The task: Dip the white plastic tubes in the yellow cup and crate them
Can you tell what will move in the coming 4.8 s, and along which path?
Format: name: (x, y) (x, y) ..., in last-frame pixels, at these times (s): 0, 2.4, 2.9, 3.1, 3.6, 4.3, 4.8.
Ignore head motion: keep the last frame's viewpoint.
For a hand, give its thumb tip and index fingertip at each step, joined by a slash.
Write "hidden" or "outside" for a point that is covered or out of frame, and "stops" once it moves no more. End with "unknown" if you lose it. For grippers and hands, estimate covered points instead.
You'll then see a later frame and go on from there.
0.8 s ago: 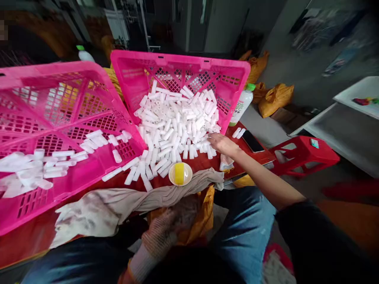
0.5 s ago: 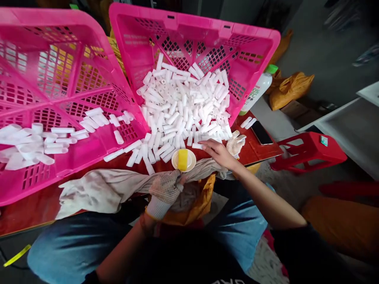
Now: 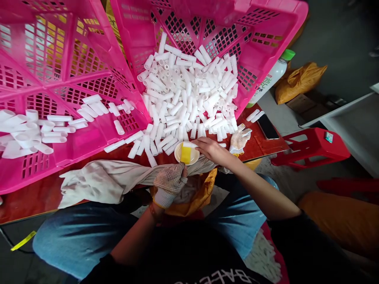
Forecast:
white plastic tube: (190, 145) (183, 160) (193, 184) (190, 202) hidden hidden hidden
white plastic tube cap: hidden (143, 156) (165, 181) (169, 201) hidden hidden hidden
white plastic tube: (221, 145) (221, 145) (221, 145) (221, 145) (221, 145) (221, 142) (192, 145)
left hand: (184, 167)/(181, 169) (131, 161)/(139, 162) (175, 189)/(176, 182) (180, 210)/(184, 197) (209, 208)/(204, 202) (185, 178)/(184, 175) (186, 167)/(182, 171)
right hand: (196, 148)/(188, 145) (187, 168)/(181, 158) (196, 193)/(183, 181) (192, 209)/(180, 192) (161, 283)/(151, 241) (220, 145)/(218, 139) (197, 148)/(191, 144)

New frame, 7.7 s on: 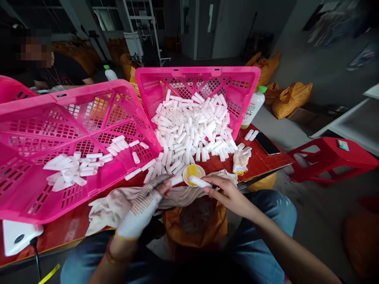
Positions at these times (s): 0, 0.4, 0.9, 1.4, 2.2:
white plastic tube: (200, 182) (203, 214) hidden hidden hidden
right hand: (204, 189)/(198, 182) (207, 220)/(197, 207) (181, 265)/(171, 248) (207, 145)/(204, 147) (201, 171)/(195, 166)

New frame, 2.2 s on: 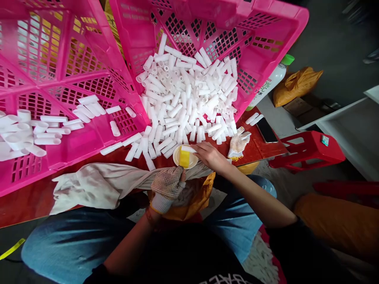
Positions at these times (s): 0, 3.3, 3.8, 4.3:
white plastic tube: (189, 149) (192, 201) hidden hidden
left hand: (183, 171)/(181, 174) (181, 209)/(187, 193) unknown
right hand: (194, 154)/(187, 147) (196, 209)/(186, 197) (175, 243)/(160, 219) (221, 129)/(216, 131)

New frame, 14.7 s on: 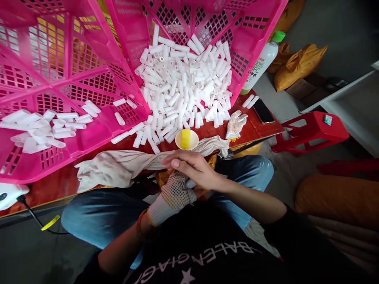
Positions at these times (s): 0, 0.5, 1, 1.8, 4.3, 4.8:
capped white plastic tube: (191, 184) (181, 178) hidden hidden hidden hidden
white plastic tube: hidden hidden (222, 115) (188, 133) (193, 134) (183, 144)
left hand: (210, 165)/(213, 160) (165, 157)/(178, 177) (175, 167)/(174, 168) (185, 154)/(183, 153) unknown
right hand: (171, 164)/(162, 166) (190, 171)/(187, 173) (217, 122)/(212, 121) (193, 136)/(186, 130) (194, 140)/(191, 140) (187, 149)/(183, 148)

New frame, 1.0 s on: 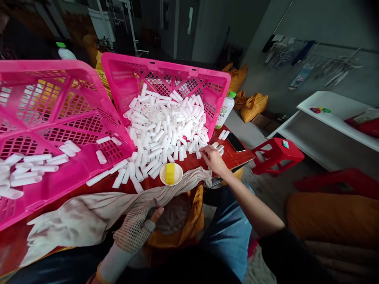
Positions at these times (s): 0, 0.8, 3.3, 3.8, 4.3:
white plastic tube: (203, 150) (174, 169) (178, 171) (169, 183) (180, 183)
left hand: (160, 210)/(160, 209) (171, 192)/(170, 190) unknown
right hand: (200, 156)/(195, 155) (179, 172)/(172, 166) (179, 178)/(177, 176) (173, 190)/(169, 188) (184, 182)/(176, 193)

